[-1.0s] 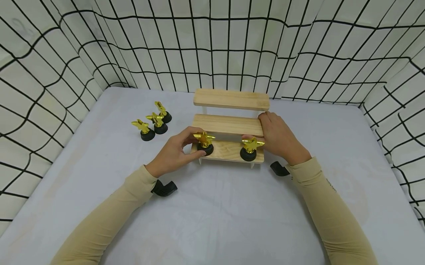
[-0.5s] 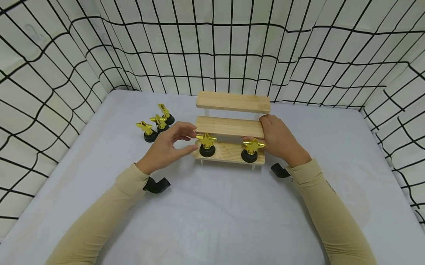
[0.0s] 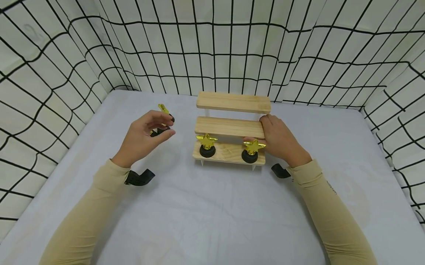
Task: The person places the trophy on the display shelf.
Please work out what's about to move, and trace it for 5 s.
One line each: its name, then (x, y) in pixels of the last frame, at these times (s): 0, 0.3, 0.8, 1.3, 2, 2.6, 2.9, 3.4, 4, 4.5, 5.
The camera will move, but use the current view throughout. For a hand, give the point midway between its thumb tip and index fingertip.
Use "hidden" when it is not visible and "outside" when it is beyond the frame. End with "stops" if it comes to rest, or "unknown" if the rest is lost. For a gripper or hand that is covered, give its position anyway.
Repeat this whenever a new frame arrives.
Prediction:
left hand: (165, 127) (148, 118) (136, 115) (134, 118) (137, 123) (143, 129) (144, 131) stops

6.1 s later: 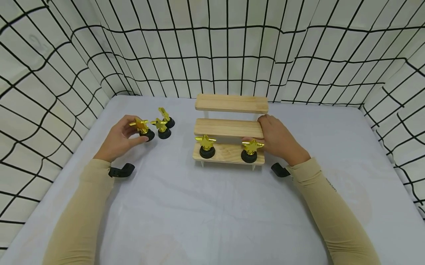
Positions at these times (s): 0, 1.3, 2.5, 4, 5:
gold star trophy with black base: (144, 130) (149, 119) (178, 113) (210, 111) (231, 112)
left hand: (139, 131) (144, 122) (172, 115) (205, 113) (227, 114)

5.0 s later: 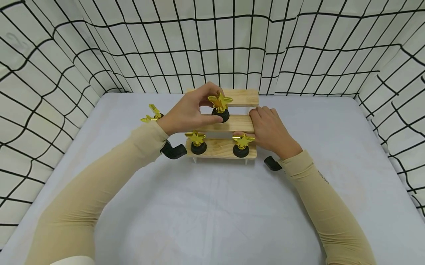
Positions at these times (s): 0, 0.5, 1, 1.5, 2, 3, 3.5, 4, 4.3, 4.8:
gold star trophy with black base: (220, 107) (230, 111) (239, 115) stops
left hand: (215, 110) (225, 112) (233, 115) (237, 117) (237, 117) (223, 108) (206, 103) (177, 95) (162, 98) (147, 105)

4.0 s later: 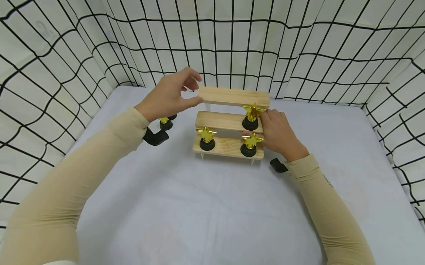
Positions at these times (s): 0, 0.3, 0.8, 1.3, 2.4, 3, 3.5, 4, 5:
left hand: (193, 92) (179, 93) (163, 99) (154, 105) (153, 112) (157, 115) (158, 116) (160, 119) (161, 123)

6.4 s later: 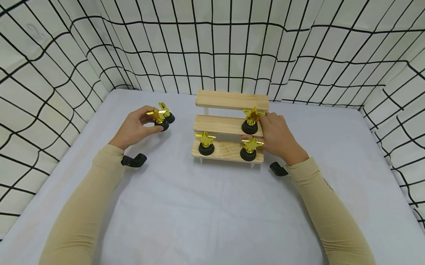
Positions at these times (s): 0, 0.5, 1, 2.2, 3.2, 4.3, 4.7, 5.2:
gold star trophy with black base: (159, 119) (161, 113) (169, 109) (196, 110) (207, 116) (212, 116) stops
left hand: (155, 122) (157, 116) (165, 112) (190, 113) (201, 120) (204, 117) (203, 117) (188, 111)

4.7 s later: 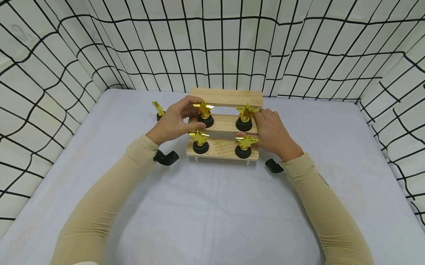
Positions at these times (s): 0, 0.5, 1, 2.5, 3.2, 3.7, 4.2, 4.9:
left hand: (196, 116) (180, 110) (161, 101) (150, 108) (155, 109) (157, 113) stops

